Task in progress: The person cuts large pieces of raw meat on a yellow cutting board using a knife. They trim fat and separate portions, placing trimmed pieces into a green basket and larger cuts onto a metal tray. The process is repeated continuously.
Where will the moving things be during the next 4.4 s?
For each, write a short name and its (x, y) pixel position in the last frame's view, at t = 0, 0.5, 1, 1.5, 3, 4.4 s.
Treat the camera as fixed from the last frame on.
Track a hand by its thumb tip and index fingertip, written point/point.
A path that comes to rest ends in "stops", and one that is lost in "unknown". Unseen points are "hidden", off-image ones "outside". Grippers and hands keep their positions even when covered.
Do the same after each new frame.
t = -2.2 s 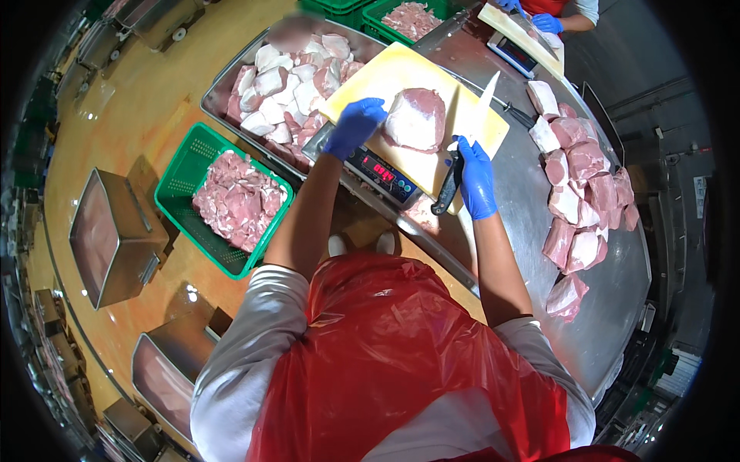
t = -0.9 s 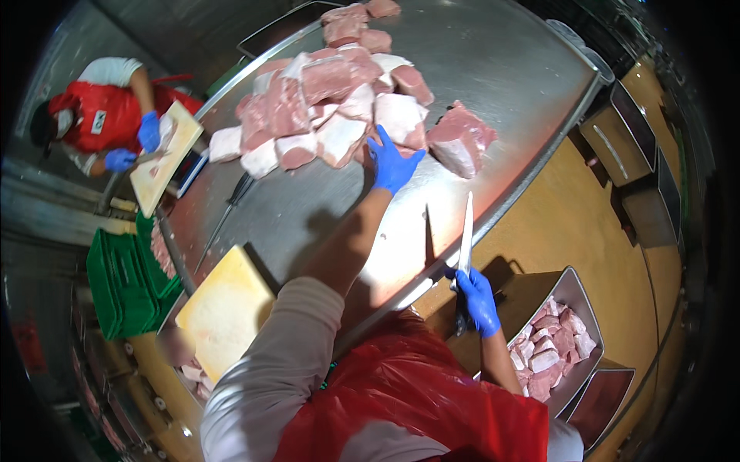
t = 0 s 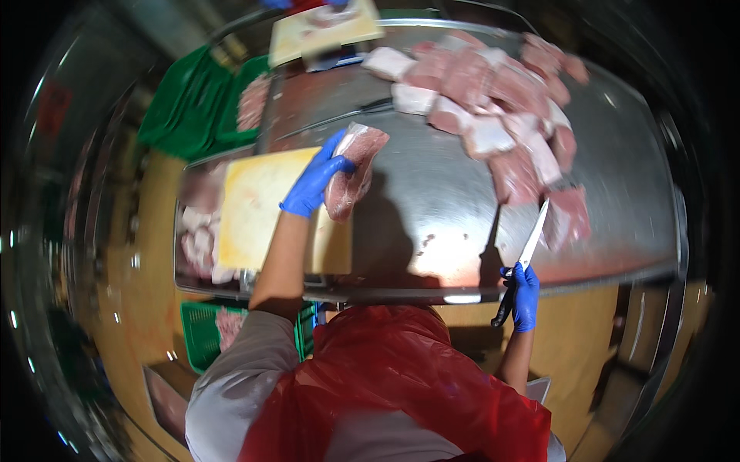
long knife with black handle: (523, 263) (350, 197) (283, 244) (330, 245) (331, 249) (520, 361)
pork cut with white fat cap: (355, 169) (278, 231) (277, 234) (279, 234) (270, 240) hidden
left hand: (357, 161)/(358, 135) (294, 273)/(266, 253) (288, 263)/(284, 262) (278, 263)/(269, 263) (212, 320)/(194, 316) (509, 192)/(522, 165)
right hand: (517, 264)/(509, 265) (351, 214)/(356, 218) (299, 252)/(304, 245) (348, 259)/(353, 251) (332, 265)/(343, 264) (511, 361)/(506, 362)

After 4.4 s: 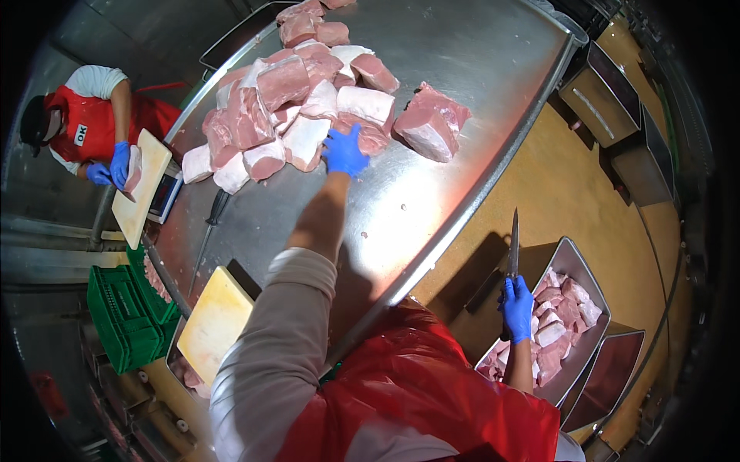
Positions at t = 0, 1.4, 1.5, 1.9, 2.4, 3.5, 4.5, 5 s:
long knife with black handle: (513, 271) (247, 351) (226, 342) (243, 372) (282, 358) (285, 321) (253, 372) (237, 361)
broad pork cut with white fat cap: (361, 135) (227, 352) (227, 359) (231, 374) (233, 364) (235, 358) (223, 394) (217, 404)
left hand: (366, 157)/(355, 126) (205, 363)/(199, 357) (216, 361)/(212, 357) (260, 394)/(250, 395) (259, 387)/(264, 390) (290, 445)/(284, 447) (208, 371)/(200, 369) (252, 369)/(248, 373)
right hand: (505, 280)/(503, 283) (246, 355)/(250, 355) (223, 343)/(227, 344) (249, 375)/(254, 364) (294, 357)/(289, 350) (290, 331)/(299, 324) (252, 373)/(257, 375) (247, 361)/(250, 354)

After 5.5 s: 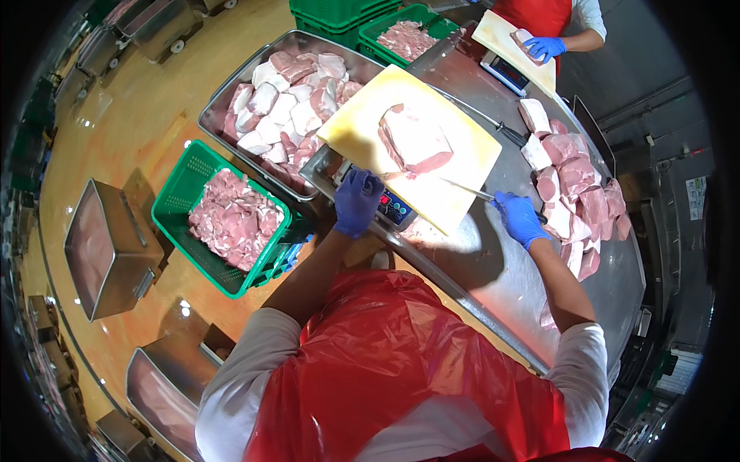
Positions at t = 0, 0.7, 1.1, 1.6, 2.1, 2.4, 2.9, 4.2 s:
long knife with black handle: (486, 196) (474, 187) (429, 163) (495, 187) (456, 129) (468, 135) (439, 182) (386, 144)
broad pork cut with white fat cap: (415, 140) (415, 140) (415, 140) (415, 140) (415, 140) (415, 140) (415, 140) (397, 149)
left hand: (381, 180)/(376, 177) (367, 193)/(362, 189) (381, 191)/(377, 181) (357, 191)/(350, 185) (370, 180)/(369, 177) (277, 184)/(272, 165) (372, 100)/(368, 90) (369, 176)/(369, 180)
right hand: (496, 202)/(494, 199) (485, 192)/(485, 191) (443, 174)/(443, 170) (503, 194)/(505, 193) (456, 141)/(459, 147) (460, 133)/(452, 142) (434, 184)/(426, 189) (386, 168)/(394, 166)

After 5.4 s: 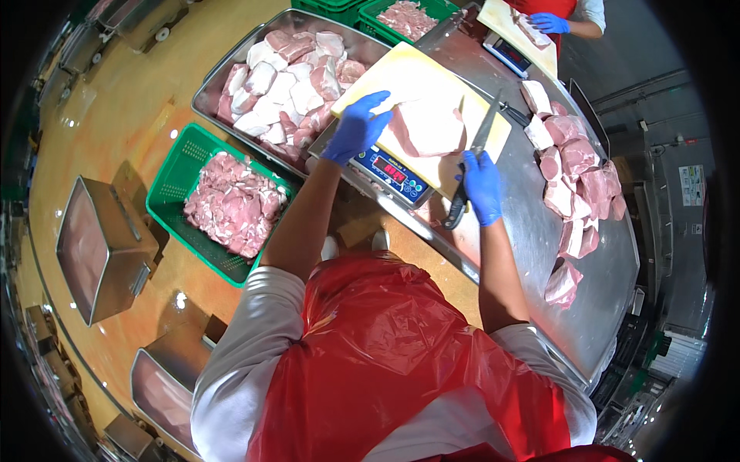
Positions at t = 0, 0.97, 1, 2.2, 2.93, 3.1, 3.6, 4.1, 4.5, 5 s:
long knife with black handle: (475, 155) (473, 206) (477, 205) (494, 166) (502, 263) (515, 301) (512, 376) (522, 354) (544, 290) (515, 246)
broad pork cut with white fat cap: (427, 127) (446, 136) (446, 136) (446, 136) hidden hidden hidden hidden hidden hidden
thick pork block with white fat cap: (561, 285) (561, 285) (561, 285) (561, 285) (561, 285) (561, 285) (560, 291) (532, 278) (460, 153) (425, 133)
left hand: (388, 113)/(387, 95) (386, 159)/(385, 154) (393, 160)/(391, 153) (241, 213)/(233, 203) (416, 176)/(422, 170) (496, 206)/(506, 202) (552, 282)/(576, 287) (530, 272)/(534, 260) (458, 141)/(459, 137) (439, 155)/(466, 126)
right hand: (467, 152)/(465, 158) (481, 220)/(482, 213) (487, 222)/(489, 216) (489, 160)/(480, 160) (498, 265)/(491, 266) (510, 301)/(504, 298) (510, 373)/(507, 370) (521, 352)/(517, 350) (542, 288)/(536, 288) (509, 245)/(501, 242)

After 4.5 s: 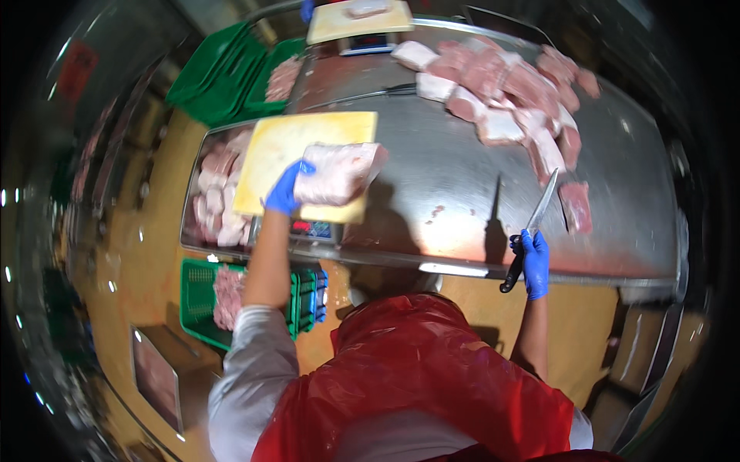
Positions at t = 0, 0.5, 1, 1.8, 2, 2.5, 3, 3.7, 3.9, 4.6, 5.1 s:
long knife with black handle: (530, 231) (435, 217) (419, 213) (276, 185) (326, 202) (296, 199) (336, 198) (374, 182) (328, 158) (314, 193) (292, 180)
thick pork block with white fat cap: (339, 173) (302, 180) (311, 175) (310, 171) (308, 176) (305, 175) (312, 174) (308, 175) (299, 174) (297, 168) (299, 162)
left hand: (320, 169)/(329, 161) (316, 191)/(322, 151) (248, 232)/(245, 229) (288, 207)/(286, 211) (287, 212)/(286, 216) (283, 225)/(282, 227) (303, 216)/(301, 213) (235, 266)/(215, 272) (270, 193)/(254, 180) (272, 227)/(272, 225) (292, 191)/(286, 197)
right hand: (524, 231)/(519, 235) (427, 221)/(422, 222) (414, 222)/(419, 224) (288, 197)/(292, 189) (342, 210)/(338, 201) (308, 203)/(305, 197) (346, 207)/(350, 201) (369, 192)/(374, 194) (323, 157)/(323, 163) (320, 199)/(326, 192) (300, 189)/(308, 183)

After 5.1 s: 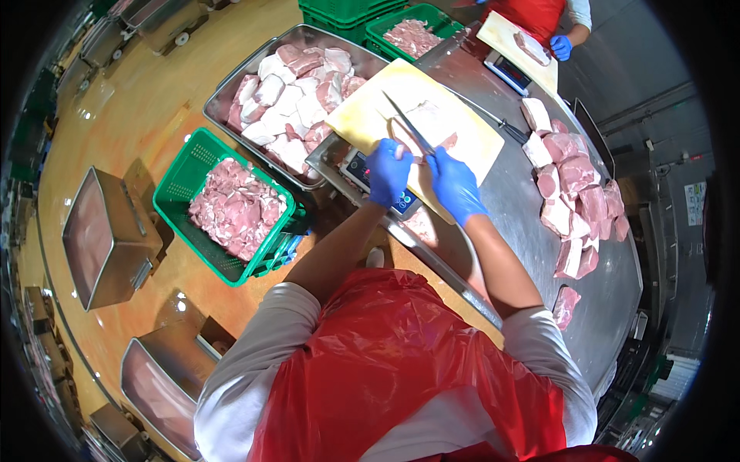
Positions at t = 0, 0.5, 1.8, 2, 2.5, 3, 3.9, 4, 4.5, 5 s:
long knife with black handle: (425, 146) (470, 193) (505, 188) (465, 147) (471, 140) (406, 164) (402, 159) (409, 166) (476, 180) (465, 144)
left hand: (408, 151)/(397, 151) (320, 168)/(318, 170) (308, 141)/(304, 128) (400, 122)/(398, 105) (391, 152)/(387, 141) (384, 150)/(377, 153) (381, 164)/(380, 161) (358, 158)/(357, 157) (342, 120)/(345, 109) (398, 132)/(396, 128)
right hand: (429, 160)/(435, 159) (480, 202)/(483, 201) (497, 192)/(492, 196) (459, 140)/(451, 143) (467, 148)/(469, 159) (410, 184)/(413, 179) (409, 173)/(414, 169) (417, 182)/(421, 176) (470, 185)/(464, 193) (459, 141)/(452, 144)

